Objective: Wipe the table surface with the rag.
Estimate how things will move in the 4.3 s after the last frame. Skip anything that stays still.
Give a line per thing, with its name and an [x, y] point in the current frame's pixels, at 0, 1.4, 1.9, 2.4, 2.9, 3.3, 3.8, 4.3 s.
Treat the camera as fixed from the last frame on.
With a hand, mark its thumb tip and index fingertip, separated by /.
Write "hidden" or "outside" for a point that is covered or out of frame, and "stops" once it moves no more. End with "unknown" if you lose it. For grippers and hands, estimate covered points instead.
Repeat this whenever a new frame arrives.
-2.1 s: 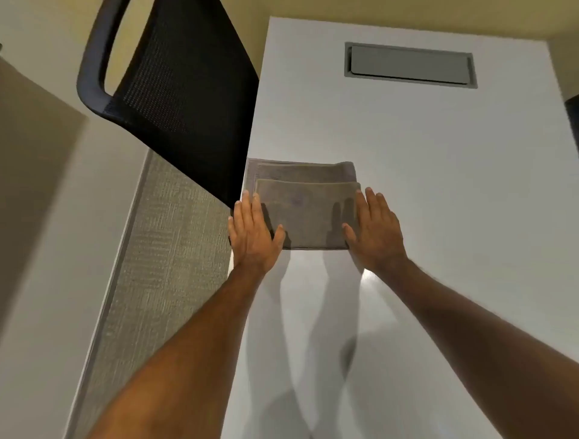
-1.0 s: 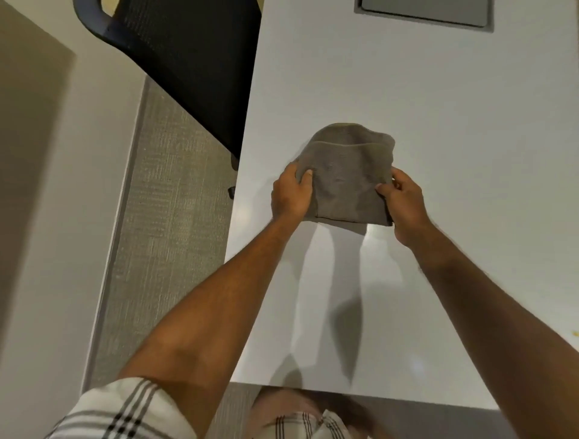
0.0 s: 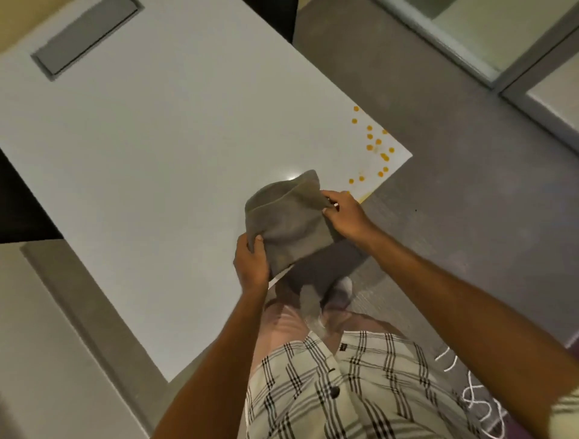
gray rag: [289, 224] [307, 209] [320, 187] [329, 191] [361, 160] [347, 162] [358, 159] [328, 116]
left hand: [259, 235]/[254, 233] [279, 150]/[269, 136] stops
right hand: [328, 209]/[318, 194] [291, 205]/[318, 188] [312, 182]/[327, 165] [328, 186]/[344, 169] [360, 153]/[376, 137] [345, 158]/[365, 143] [355, 154]/[373, 136] [325, 109]/[338, 90]

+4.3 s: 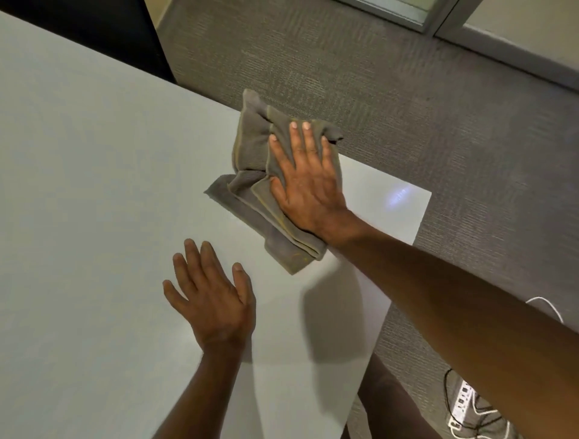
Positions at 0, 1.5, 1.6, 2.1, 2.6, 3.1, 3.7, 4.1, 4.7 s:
gray rag: [282, 183] [234, 165] [226, 156] [355, 237] [239, 191] [215, 161] [340, 263] [310, 425] [342, 385]
left hand: [229, 268]/[198, 250] [228, 262]/[202, 249] [228, 263]/[201, 249] [230, 266]/[202, 249] [230, 258]/[205, 247] [227, 263]/[200, 247] [228, 269]/[199, 250] [230, 268]/[202, 250] [238, 273]/[210, 255]
right hand: [274, 174]/[280, 134] [214, 144]/[207, 104] [206, 138]/[199, 98] [343, 232]/[348, 191] [217, 175]/[210, 133] [200, 155]/[188, 115] [325, 259]/[339, 217] [294, 419]/[303, 368] [343, 371]/[398, 350]

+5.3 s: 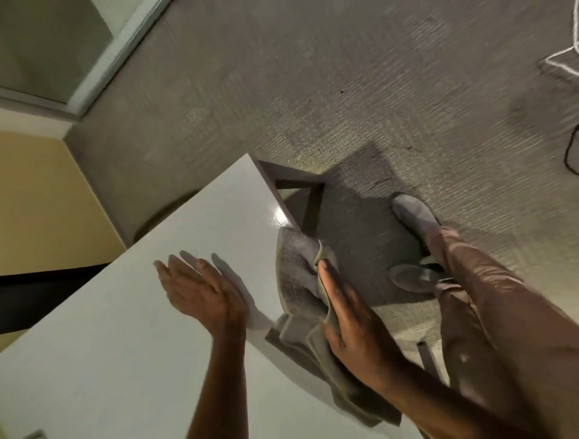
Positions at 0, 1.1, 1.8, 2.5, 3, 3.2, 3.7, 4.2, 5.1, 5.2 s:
gray rag: [321, 326] [329, 332] [265, 223] [236, 197] [183, 243] [150, 270] [195, 216] [153, 268] [160, 260] [165, 255]
left hand: [196, 262]/[170, 260] [188, 244]/[165, 244] [189, 240]/[167, 242] [187, 238]/[162, 240] [170, 302]/[171, 326] [164, 300]/[169, 325] [165, 296]/[169, 324] [167, 296]/[170, 324] [166, 297]/[175, 321] [164, 297]/[169, 322]
right hand: [322, 308]/[322, 256] [332, 321]/[329, 273] [251, 200]/[262, 157] [232, 186]/[218, 163] [159, 242]/[138, 226] [126, 269]/[102, 255] [204, 217]/[155, 207] [134, 267]/[105, 258] [148, 273]/[121, 278] [158, 268]/[127, 270]

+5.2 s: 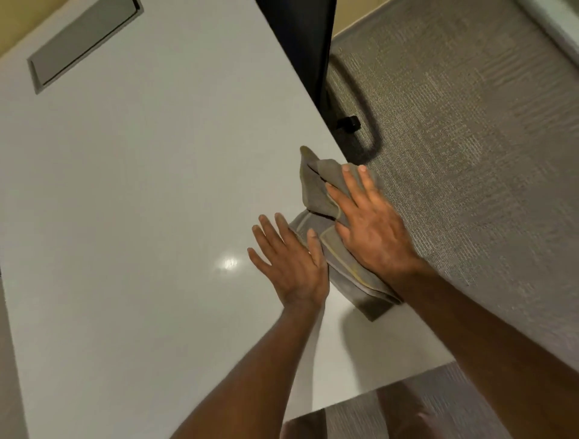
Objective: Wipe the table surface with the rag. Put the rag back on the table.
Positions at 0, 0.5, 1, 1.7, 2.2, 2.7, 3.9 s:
gray rag: [349, 232] [304, 282] [145, 351] [322, 343] [173, 410] [176, 429] [7, 332]
left hand: [306, 232]/[274, 219] [255, 279]/[245, 253] [96, 393]/[91, 370] [122, 387]/[100, 371] [98, 396]/[95, 376] [144, 413]/[130, 379] outside
right hand: [336, 222]/[335, 182] [277, 275]/[289, 238] [122, 357]/[124, 321] [311, 338]/[325, 297] [159, 430]/[145, 390] outside [26, 303]/[42, 290]

